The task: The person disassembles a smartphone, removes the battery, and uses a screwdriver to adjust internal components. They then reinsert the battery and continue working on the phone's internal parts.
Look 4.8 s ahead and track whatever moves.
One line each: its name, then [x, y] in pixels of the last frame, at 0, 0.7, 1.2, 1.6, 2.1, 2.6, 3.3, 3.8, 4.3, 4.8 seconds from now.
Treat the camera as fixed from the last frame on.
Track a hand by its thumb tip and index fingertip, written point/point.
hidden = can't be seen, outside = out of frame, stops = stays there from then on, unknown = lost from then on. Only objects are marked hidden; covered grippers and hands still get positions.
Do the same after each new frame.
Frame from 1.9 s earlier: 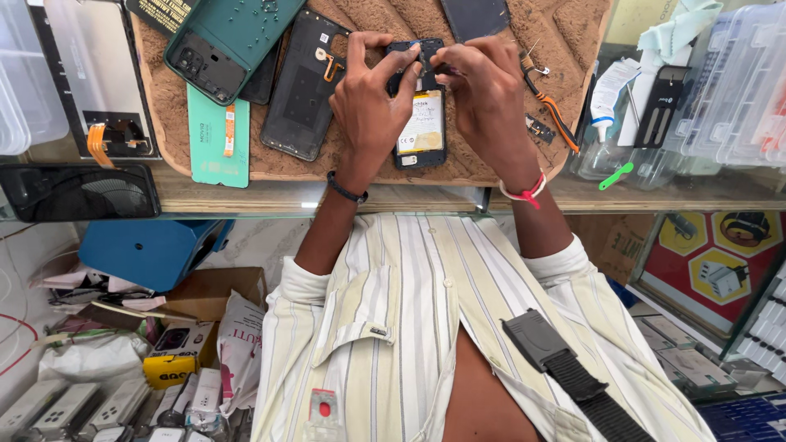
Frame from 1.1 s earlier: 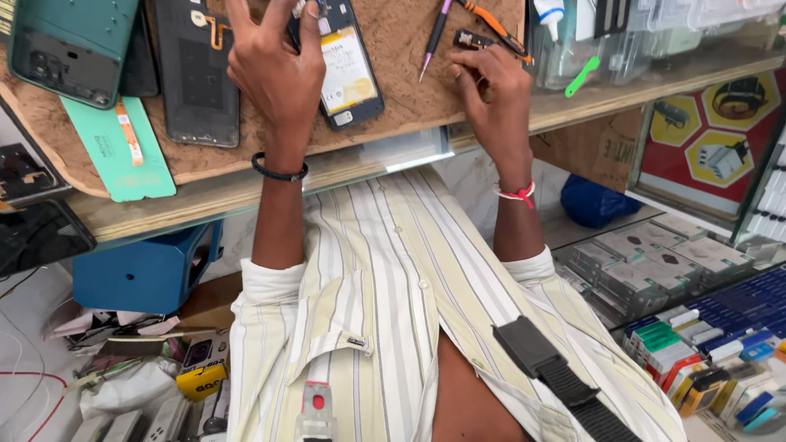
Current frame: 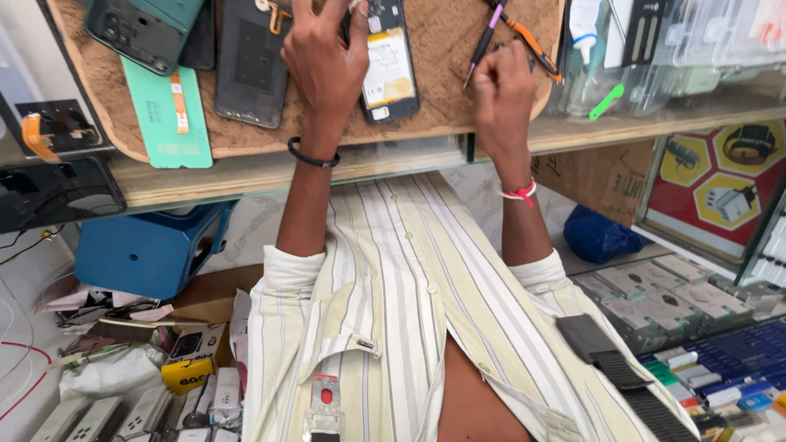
opened smartphone with exposed battery: [384, 59] [371, 47] [366, 51] [366, 51] [362, 48] [359, 50] [366, 59] stops
left hand: [360, 9]/outside [356, 11]/outside [338, 11]/outside [341, 11]/outside [348, 15]/outside [337, 14]/outside [346, 38]/outside [349, 53]/[357, 4] [341, 28]/outside [360, 27]/outside
right hand: [481, 73]/[487, 76] outside outside outside [400, 29]/[398, 10] [400, 22]/[394, 7] [397, 6]/outside outside stops

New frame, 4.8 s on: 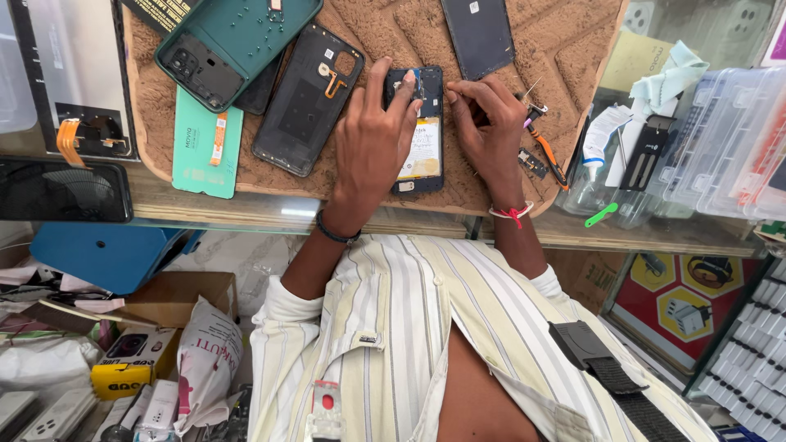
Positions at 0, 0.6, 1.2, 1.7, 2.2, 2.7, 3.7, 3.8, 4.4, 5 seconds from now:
opened smartphone with exposed battery: [416, 130] [429, 129] [418, 126] [430, 126] [431, 127] [430, 121] [431, 132] stops
left hand: [417, 105]/[408, 80] [426, 101]/[422, 72] [422, 115]/[411, 74] [425, 117]/[415, 82] [429, 101]/[422, 82] [413, 98]/[426, 75] [404, 98]/[428, 84] [406, 97]/[429, 82] [401, 100]/[433, 83] [394, 98]/[426, 84]
right hand: [453, 93]/[453, 84] [468, 94]/[468, 81] [455, 87]/[455, 78] [461, 95]/[461, 86] [465, 90]/[469, 80] [488, 82]/[492, 77] [495, 115]/[503, 110] [492, 117]/[501, 112] [464, 131]/[467, 128] [479, 123]/[483, 116]

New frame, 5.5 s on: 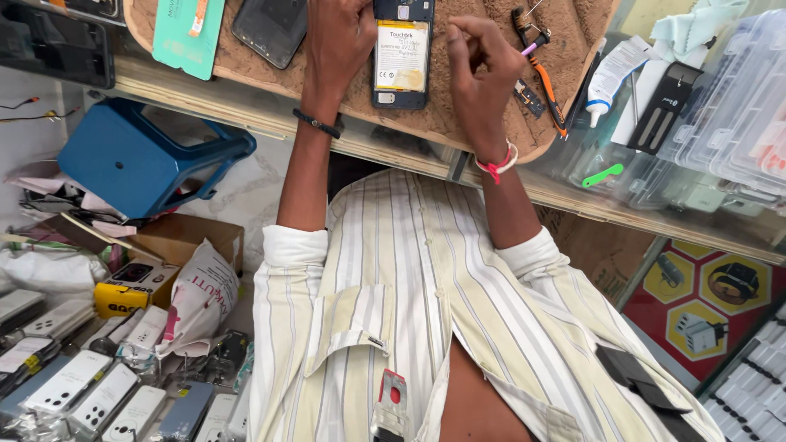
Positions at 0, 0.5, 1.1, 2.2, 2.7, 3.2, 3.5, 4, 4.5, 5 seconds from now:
left hand: outside/[367, 7] outside outside/[350, 14] outside outside/[365, 21] [383, 6]/[368, 21] [387, 9]/[367, 27] [389, 11]/[370, 27] [387, 13]/[370, 29] [386, 17]/[369, 29]
right hand: [452, 28]/[450, 25] [422, 100]/[421, 91] [435, 101]/[430, 88] [416, 113]/[411, 101] [400, 110]/[394, 97] [403, 111]/[394, 99] [403, 109]/[395, 100] [399, 112]/[397, 108] [413, 106]/[414, 98] [420, 115]/[409, 104]

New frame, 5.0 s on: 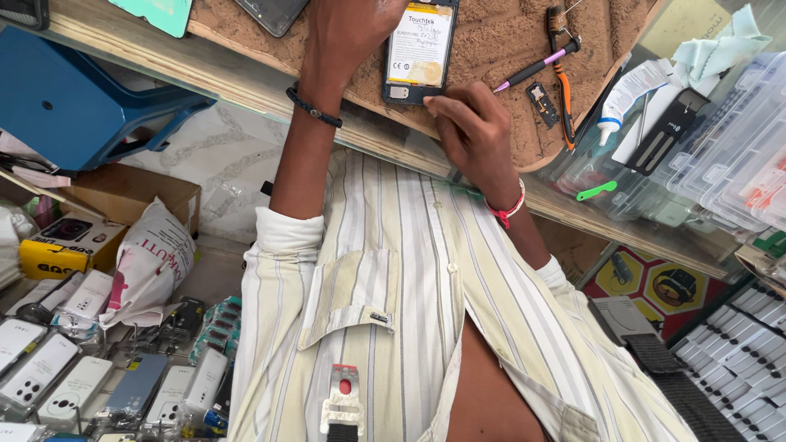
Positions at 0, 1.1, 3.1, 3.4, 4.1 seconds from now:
opened smartphone with exposed battery: [420, 37] [418, 41] [414, 61] [413, 90] [415, 38]
purple and black precision screwdriver: [532, 70] [532, 70] hidden [433, 105] hidden
right hand: [438, 110]/[430, 98] [429, 111]/[422, 97] [436, 98]/[445, 74] [424, 106]/[433, 78] [420, 94]/[416, 71]

